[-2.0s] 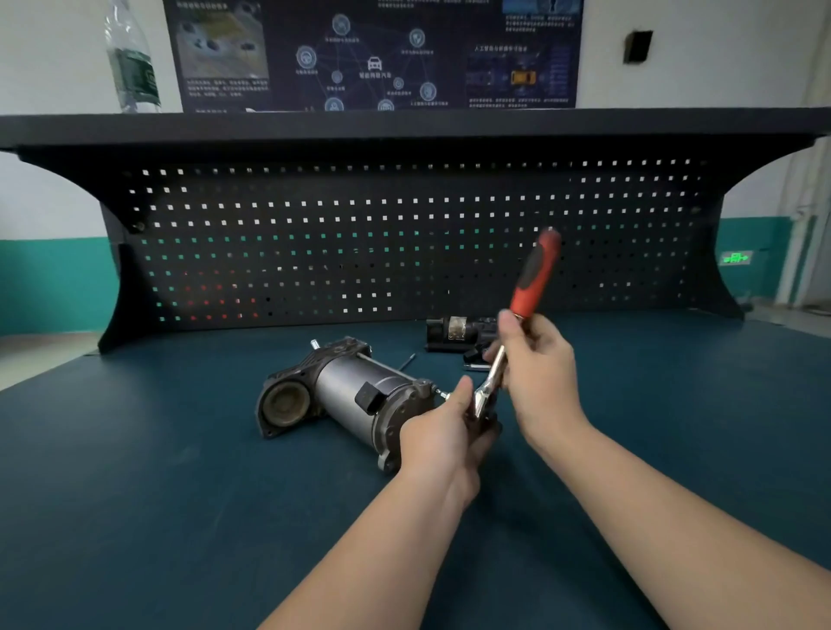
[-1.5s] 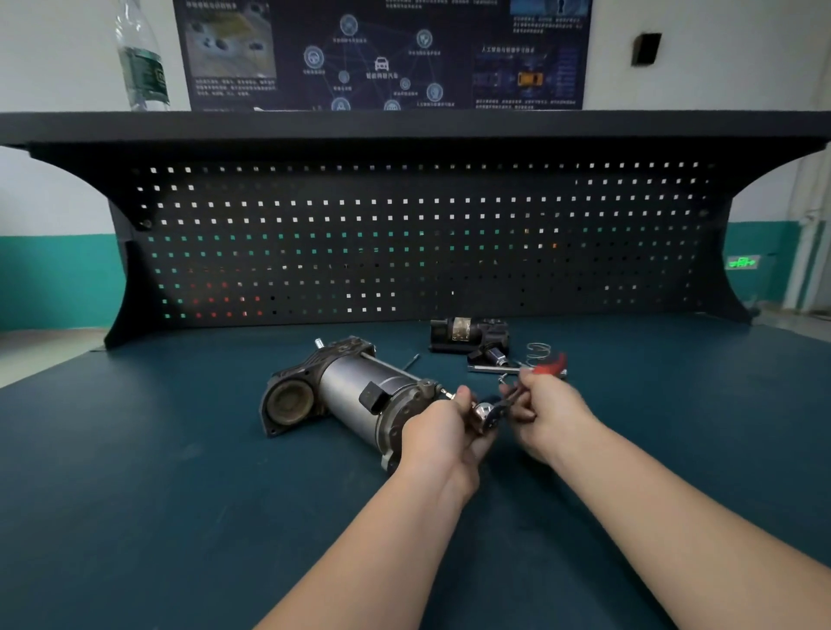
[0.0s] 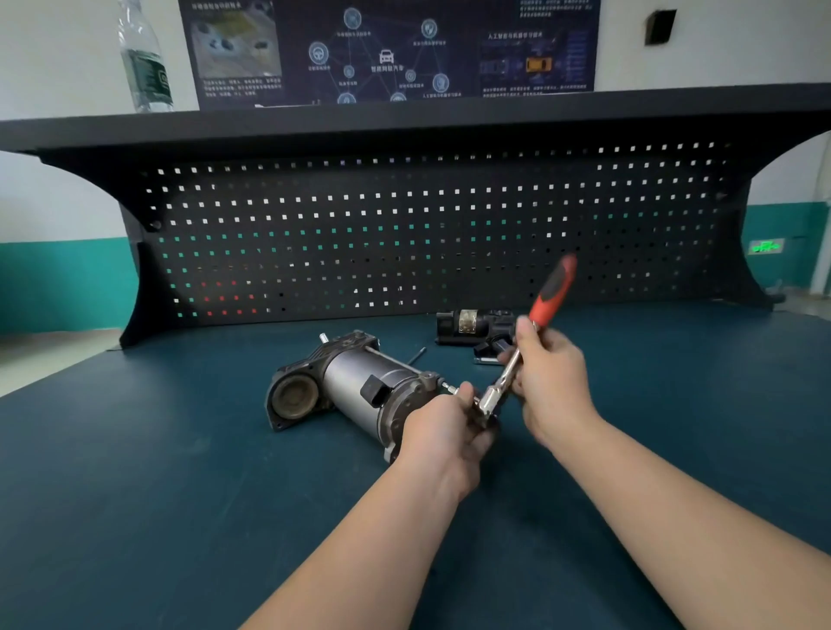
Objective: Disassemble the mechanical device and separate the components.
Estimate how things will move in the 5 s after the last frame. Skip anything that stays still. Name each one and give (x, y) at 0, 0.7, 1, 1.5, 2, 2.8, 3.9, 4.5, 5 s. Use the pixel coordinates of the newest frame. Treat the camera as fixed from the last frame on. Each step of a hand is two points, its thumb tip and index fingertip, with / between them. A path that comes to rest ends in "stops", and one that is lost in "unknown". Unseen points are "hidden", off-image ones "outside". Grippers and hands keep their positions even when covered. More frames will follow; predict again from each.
red-handled ratchet wrench: (526, 338) (521, 381) (444, 341) (522, 365) (525, 338) (433, 335) (530, 329) (524, 354) (524, 347)
left hand: (477, 392)/(483, 393) (474, 382)/(483, 390) (466, 376)/(488, 360) (473, 390)/(483, 391) (478, 383)/(489, 389) (466, 389)/(479, 379) (483, 390)/(491, 394) (479, 390)/(482, 394) (475, 392)/(484, 393)
right hand: (520, 318)/(511, 336) (515, 361)/(511, 373) (431, 350)/(435, 348) (516, 346)/(509, 358) (523, 317)/(512, 334) (413, 339)/(422, 345) (524, 308)/(504, 331) (526, 338)/(501, 355) (516, 332)/(509, 347)

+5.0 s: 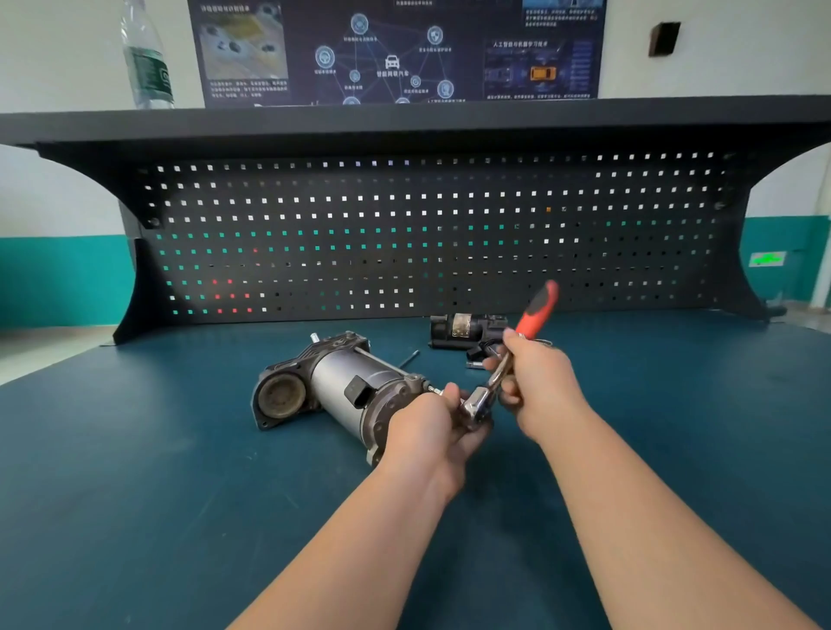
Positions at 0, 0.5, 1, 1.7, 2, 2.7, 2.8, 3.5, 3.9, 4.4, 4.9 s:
red-handled ratchet wrench: (513, 351) (466, 313) (491, 313) (454, 315) (502, 405) (503, 402) (513, 371) (517, 360) (513, 337) (444, 317) (477, 308)
right hand: (505, 336)/(497, 350) (446, 307)/(450, 336) (477, 303)/(473, 329) (441, 316)/(448, 337) (516, 384)/(506, 383) (511, 382)/(504, 385) (511, 352)/(500, 361) (514, 339)/(503, 351) (507, 323)/(494, 344) (430, 322)/(440, 343) (458, 304)/(461, 331)

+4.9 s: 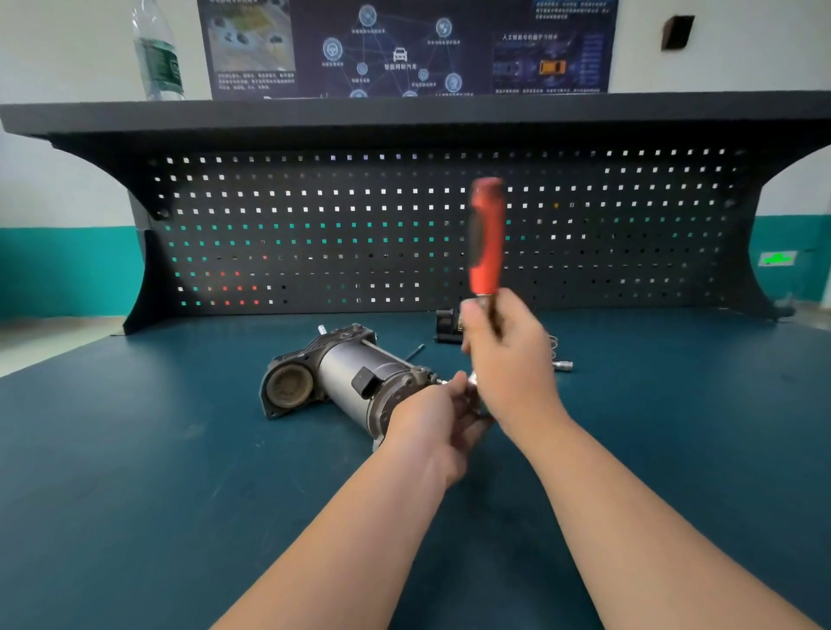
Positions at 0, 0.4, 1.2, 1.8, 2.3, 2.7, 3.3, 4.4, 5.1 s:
red-handled ratchet wrench: (484, 301) (508, 375) (522, 335) (516, 365) (507, 315) (430, 322) (464, 308) (526, 345) (601, 382)
long steel through bolt: (401, 362) (401, 362) (401, 362) (401, 362) (401, 362) (401, 362) (401, 362) (409, 364) (509, 425)
left hand: (471, 389)/(482, 382) (471, 390)/(474, 388) (472, 384)/(475, 390) (474, 385)/(476, 386) (471, 385)/(478, 384) (460, 376)/(473, 371) (474, 381)/(482, 379) (460, 377)/(468, 381) (592, 468)/(620, 514)
right hand: (466, 297)/(468, 324) (502, 354)/(497, 363) (512, 321)/(501, 335) (511, 347)/(503, 356) (496, 305)/(489, 331) (426, 329)/(436, 342) (451, 315)/(456, 334) (524, 327)/(511, 340) (559, 365)/(592, 374)

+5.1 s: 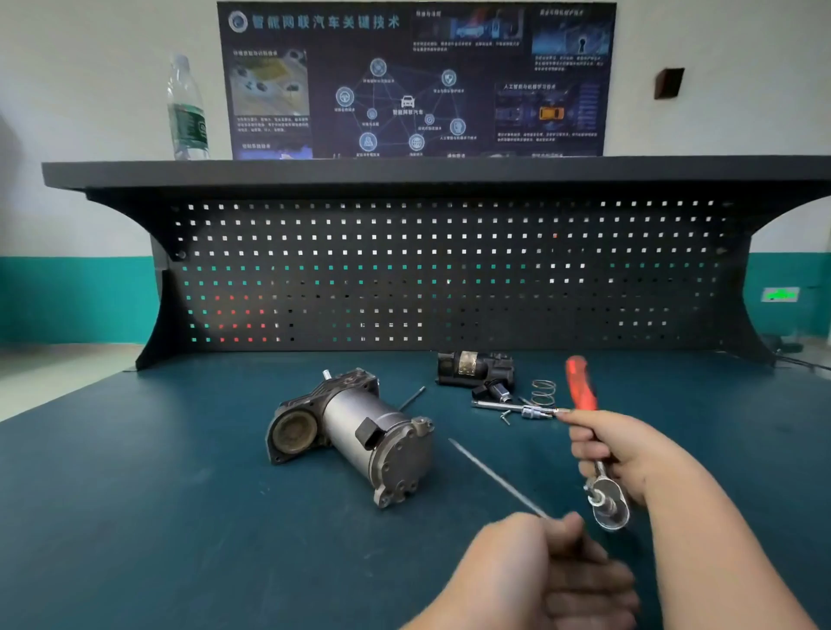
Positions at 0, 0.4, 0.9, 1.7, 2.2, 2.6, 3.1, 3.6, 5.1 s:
red-handled ratchet wrench: (592, 439) (608, 446) (575, 442) (556, 456) stops
long steel through bolt: (503, 483) (478, 395) hidden hidden hidden hidden hidden hidden hidden
round metal motor end cap: (404, 461) (404, 461) (404, 461) (394, 445) (394, 447) (413, 445) (403, 448) (400, 449) (411, 454)
left hand: (582, 527)/(605, 579) (505, 426)/(521, 439) (459, 429)/(452, 429) (361, 404)/(389, 404) (357, 399)/(395, 402) (368, 401)/(402, 401) (365, 402)/(397, 403) (365, 400)/(398, 405) (392, 404)/(405, 401)
right hand: (553, 417)/(584, 428) (586, 424)/(598, 430) (570, 422)/(574, 412) (344, 467)/(406, 396) (366, 484)/(404, 409) (377, 484)/(409, 412) (366, 485)/(406, 412) (365, 487)/(404, 412) (378, 490)/(434, 400)

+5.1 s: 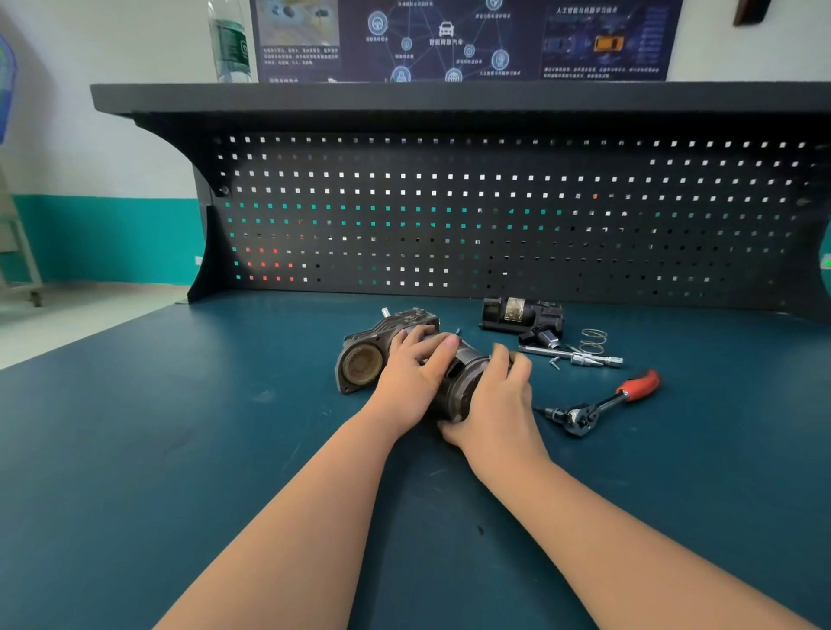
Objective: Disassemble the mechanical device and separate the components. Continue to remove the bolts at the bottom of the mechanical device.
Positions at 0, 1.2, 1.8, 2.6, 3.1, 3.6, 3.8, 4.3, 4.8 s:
red-handled ratchet wrench: (612, 401) (612, 401) (612, 401) (610, 403) (619, 331) (608, 312) (610, 314) (622, 325) (601, 303)
silver cylindrical motor assembly: (408, 361) (421, 361) (426, 360) (430, 369) stops
round metal motor end cap: (469, 388) (493, 325) (498, 327) (507, 332) stops
left hand: (453, 338)/(464, 337) (379, 370)/(431, 349) (424, 357)/(403, 327) (395, 340)/(385, 330) (570, 372)/(593, 384) (553, 376)/(572, 377) (554, 374)/(568, 380) (552, 369)/(566, 383) (485, 335)/(484, 334)
right hand: (437, 418)/(495, 337) (512, 311)/(506, 312) (476, 317)/(479, 343) (587, 397)/(588, 398) (591, 333)/(598, 343) (586, 302)/(585, 324) (587, 305)/(586, 326) (603, 312)/(598, 330) (580, 294)/(581, 313)

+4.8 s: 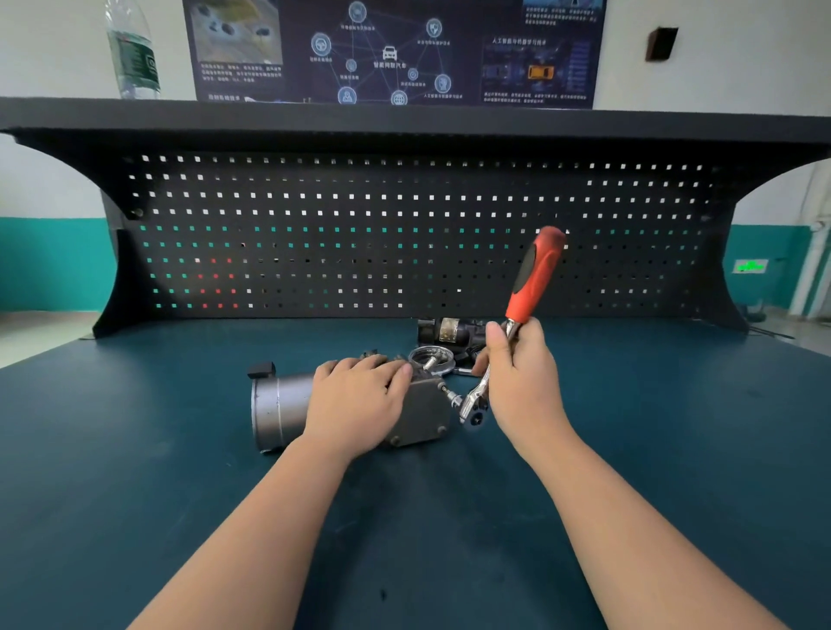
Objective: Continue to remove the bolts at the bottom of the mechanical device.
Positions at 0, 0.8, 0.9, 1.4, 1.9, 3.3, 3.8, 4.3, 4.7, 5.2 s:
red-handled ratchet wrench: (510, 330) (514, 335) (504, 331) (491, 323) (439, 334) (464, 330) (480, 327) (529, 352) (515, 337) (467, 330)
silver cylindrical motor assembly: (351, 405) (340, 419) stops
left hand: (404, 366)/(407, 363) (401, 377)/(401, 373) (402, 375)/(403, 371) (462, 384)/(477, 408) (468, 411)/(485, 406) (470, 396)/(486, 390) (472, 393)/(485, 398) (469, 400)/(478, 403) (478, 399)/(487, 404) (473, 400)/(488, 399)
right hand: (492, 321)/(492, 341) (498, 325)/(496, 348) (485, 324)/(486, 344) (467, 324)/(475, 336) (427, 345)/(436, 349) (447, 344)/(452, 353) (461, 334)/(475, 357) (509, 342)/(515, 356) (494, 331)/(501, 355) (450, 339)/(467, 356)

